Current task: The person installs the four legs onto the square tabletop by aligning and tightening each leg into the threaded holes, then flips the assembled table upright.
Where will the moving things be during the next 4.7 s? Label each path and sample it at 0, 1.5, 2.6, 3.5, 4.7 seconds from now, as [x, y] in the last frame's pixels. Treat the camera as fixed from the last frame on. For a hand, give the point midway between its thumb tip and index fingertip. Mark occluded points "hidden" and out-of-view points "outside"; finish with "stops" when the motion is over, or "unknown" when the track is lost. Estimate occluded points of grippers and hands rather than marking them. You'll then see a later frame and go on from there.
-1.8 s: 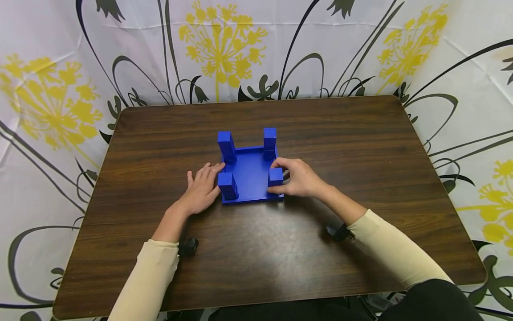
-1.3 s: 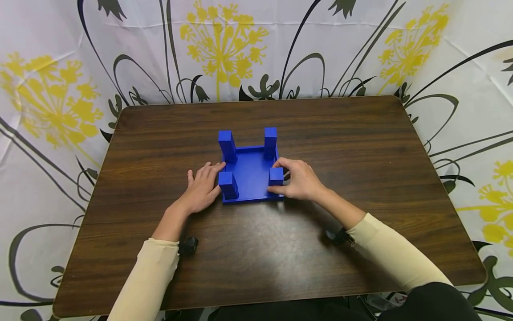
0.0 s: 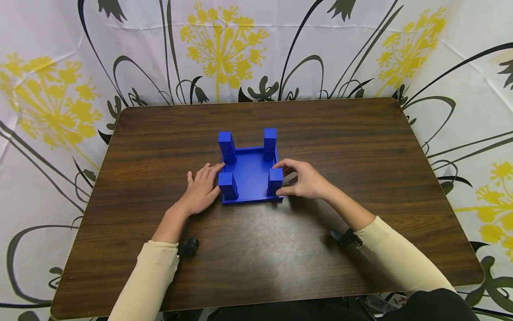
left hand: [213, 175] [217, 169] [216, 169] [217, 166] [216, 163]
right hand: [265, 181] [267, 167] [265, 168] [268, 161] [272, 156]

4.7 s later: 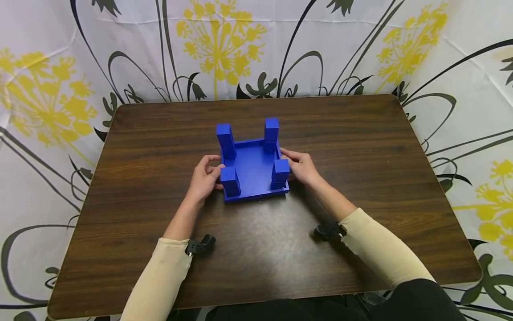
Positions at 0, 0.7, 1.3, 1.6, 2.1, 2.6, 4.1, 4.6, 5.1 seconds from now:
blue square tabletop with attached legs: [253, 169] [253, 166] [252, 165] [252, 164] [254, 161] [255, 158] [257, 148] stops
blue rectangular table leg: [280, 174] [280, 169] [279, 154] [279, 148] [280, 137] [283, 129] [277, 105] [278, 133] [279, 159]
left hand: [214, 162] [212, 156] [213, 156] [212, 155] [212, 157] [214, 158] [216, 149] [212, 147] [214, 145]
right hand: [270, 154] [272, 159] [272, 160] [273, 160] [276, 155] [279, 153] [278, 141] [277, 135] [276, 135]

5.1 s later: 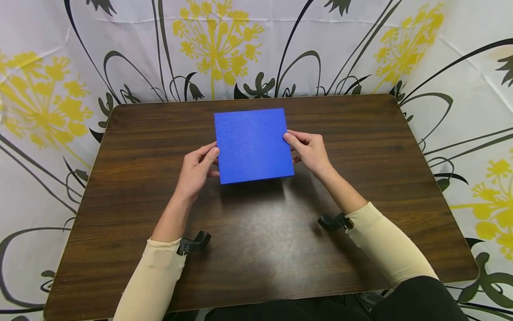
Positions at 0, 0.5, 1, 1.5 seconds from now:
blue rectangular table leg: [277, 159] [278, 183] stops

